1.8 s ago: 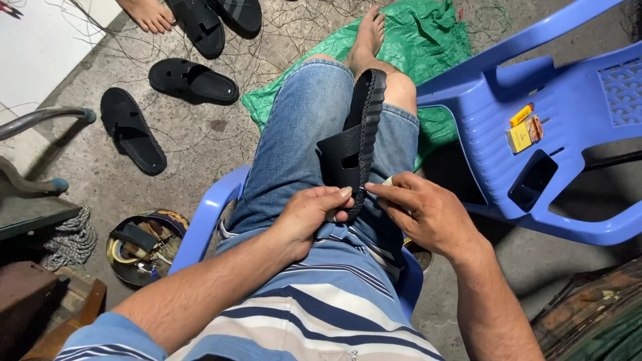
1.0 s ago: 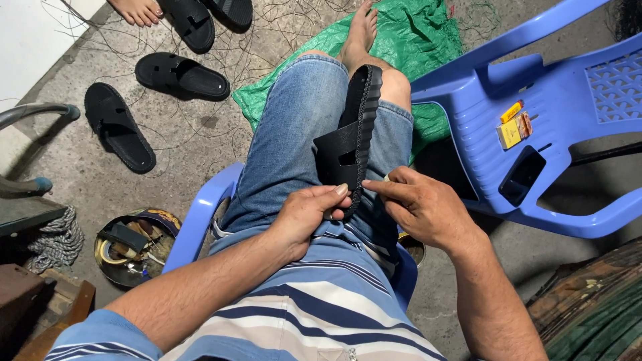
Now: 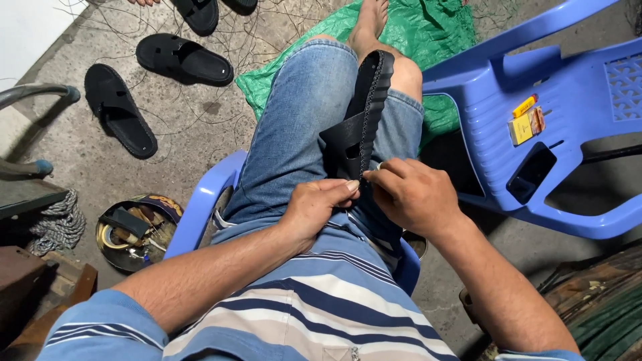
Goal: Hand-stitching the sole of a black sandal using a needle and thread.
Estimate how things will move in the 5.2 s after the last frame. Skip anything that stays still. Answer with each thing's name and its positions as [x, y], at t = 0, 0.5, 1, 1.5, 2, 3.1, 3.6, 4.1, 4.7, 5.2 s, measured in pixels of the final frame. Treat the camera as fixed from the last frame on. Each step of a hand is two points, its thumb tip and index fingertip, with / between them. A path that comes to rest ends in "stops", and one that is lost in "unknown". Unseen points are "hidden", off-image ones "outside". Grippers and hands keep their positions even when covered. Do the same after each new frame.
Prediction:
black slide sandal: [362, 124] [362, 133] [363, 133] [365, 134] [365, 124] [363, 136] stops
stitching awl needle: [377, 169] [382, 167] [375, 177] [378, 173] [419, 173] hidden [393, 177] [404, 185] [415, 192] [390, 178]
left hand: [357, 184]/[356, 183] [318, 208]/[321, 204] [340, 192]/[330, 175] [348, 196]/[354, 178] [360, 203]/[368, 170] [347, 204]/[352, 202] [332, 199]/[333, 194] [340, 204]/[341, 200] [310, 196]/[318, 191] [345, 212]/[342, 186]
right hand: [379, 187]/[374, 178] [381, 187]/[378, 179] [384, 183]/[376, 174] [381, 194]/[375, 187] [426, 202]/[396, 168] [621, 213]/[624, 206] [377, 195]/[381, 182] [380, 183]/[376, 177] [397, 195]/[391, 175] [388, 197]/[379, 182]

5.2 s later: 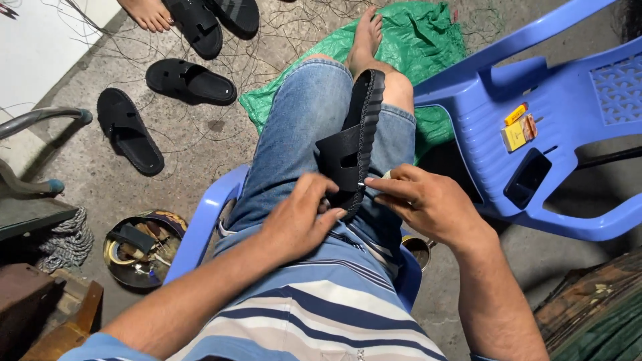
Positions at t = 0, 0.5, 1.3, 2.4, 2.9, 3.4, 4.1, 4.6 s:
black slide sandal: [355, 143] [354, 143] [359, 138] [354, 139] [353, 138] [356, 130] [356, 137] [353, 141]
stitching awl needle: [380, 180] [380, 177] [377, 174] [368, 176] [378, 173] [388, 169] [401, 189] [525, 189]
left hand: [340, 215]/[336, 191] [343, 184]/[344, 197] [345, 180]/[345, 193] [340, 197]/[345, 188] [353, 194]/[337, 182] [369, 195]/[367, 168] [354, 195]/[357, 190] [339, 202]/[341, 187]
right hand: [379, 198]/[370, 185] [385, 192]/[365, 184] [386, 190]/[364, 180] [372, 177]/[369, 171] [372, 179]/[367, 179] [413, 187]/[380, 166] [392, 194]/[390, 192] [503, 182]/[508, 170]

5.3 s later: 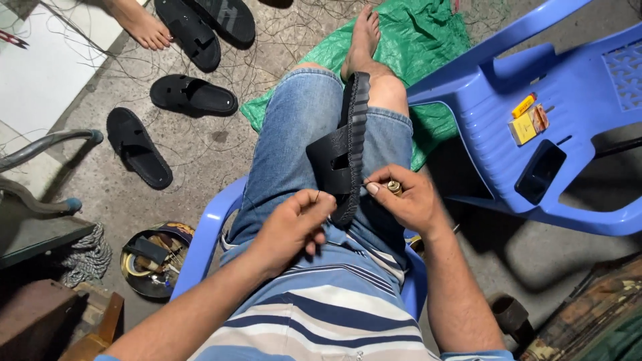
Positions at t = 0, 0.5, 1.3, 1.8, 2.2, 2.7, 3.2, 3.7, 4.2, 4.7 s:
stitching awl needle: [392, 187] [395, 184] [385, 179] [379, 176] [377, 175] [366, 180] [368, 175] [370, 170] hidden hidden
thin black thread: [320, 195] [396, 170] hidden hidden hidden hidden hidden hidden hidden hidden
left hand: [327, 204]/[332, 205] [336, 194]/[336, 186] [330, 214]/[324, 176] [341, 193]/[342, 200] [342, 191]/[343, 201] [349, 194]/[352, 199] [348, 194]/[351, 197] [329, 222]/[335, 215] [346, 195]/[330, 188] [328, 210]/[357, 177]
right hand: [371, 184]/[369, 177] [369, 179]/[368, 174] [431, 212]/[419, 188] [384, 193]/[364, 182] [385, 193]/[361, 182] [377, 195]/[363, 187] [361, 187]/[367, 183] [371, 191]/[369, 185] [370, 182]/[363, 180] [394, 200]/[372, 184]

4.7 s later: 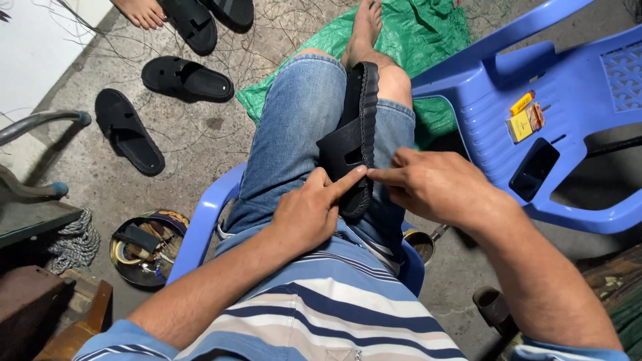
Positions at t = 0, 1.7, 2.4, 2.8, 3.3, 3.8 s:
stitching awl needle: hidden [497, 176] [400, 175] [397, 180] [386, 169] [382, 169]
left hand: [331, 203]/[360, 169] [333, 195]/[331, 182] [336, 200]/[330, 190] [328, 196]/[333, 189] [314, 174]/[319, 158] [349, 163]/[350, 159]
right hand: [398, 193]/[376, 177] [477, 171]/[483, 158] [379, 175]/[372, 170] [374, 176]/[367, 170] [388, 189]/[373, 174] [387, 187]/[367, 174]

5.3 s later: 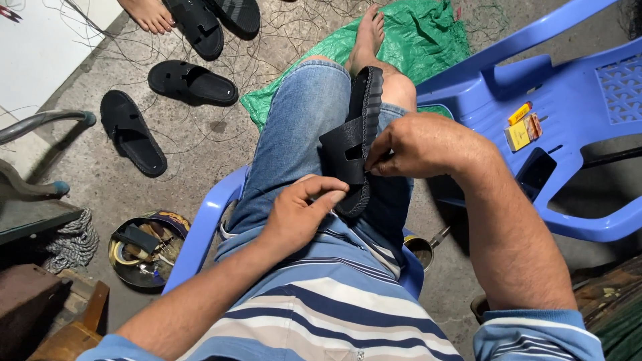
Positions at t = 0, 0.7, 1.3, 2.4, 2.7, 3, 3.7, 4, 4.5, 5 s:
stitching awl needle: hidden hidden [410, 177] [570, 219] [374, 187] [384, 180] [395, 186] [394, 191] [392, 180] [389, 169]
thin black thread: hidden hidden hidden hidden hidden hidden [365, 186] [392, 179] hidden hidden
left hand: [340, 194]/[344, 185] [338, 191]/[329, 180] [365, 177]/[367, 173] [341, 204]/[342, 187] [327, 204]/[327, 201] [329, 229]/[327, 226] [339, 193]/[336, 200] [325, 194]/[331, 192] [323, 190]/[320, 161] [363, 202]/[354, 160]
right hand: [372, 170]/[369, 168] [391, 183]/[379, 176] [386, 187]/[381, 150] [573, 212]/[561, 206] [374, 197]/[378, 174] [371, 183]/[376, 183] [373, 185]/[371, 181] [371, 189]/[370, 185] [430, 203]/[420, 181] [390, 185]/[373, 174]

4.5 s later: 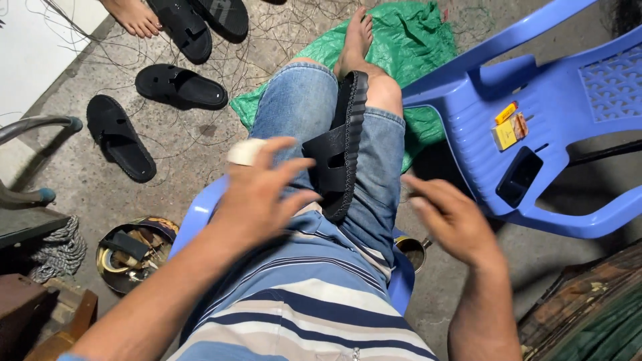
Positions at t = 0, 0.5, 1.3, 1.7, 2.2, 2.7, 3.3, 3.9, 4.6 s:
black slide sandal: [341, 146] [344, 139] [346, 139] [349, 132] [350, 127] [342, 145] [340, 141] [341, 140] [343, 133]
left hand: [309, 192]/[304, 163] [349, 203]/[339, 162] [352, 203]/[342, 161] [357, 202]/[349, 163] [357, 199]/[349, 162] [317, 209]/[322, 199] [324, 193]/[326, 181] [341, 188]/[323, 178] [358, 198]/[355, 162]
right hand: [415, 203]/[404, 181] [375, 186]/[358, 175] [378, 188]/[357, 176] [372, 200]/[359, 184] [364, 190]/[363, 177] [366, 183]/[368, 176] [363, 164]/[361, 164] [360, 173]/[361, 170] [413, 182]/[380, 156]

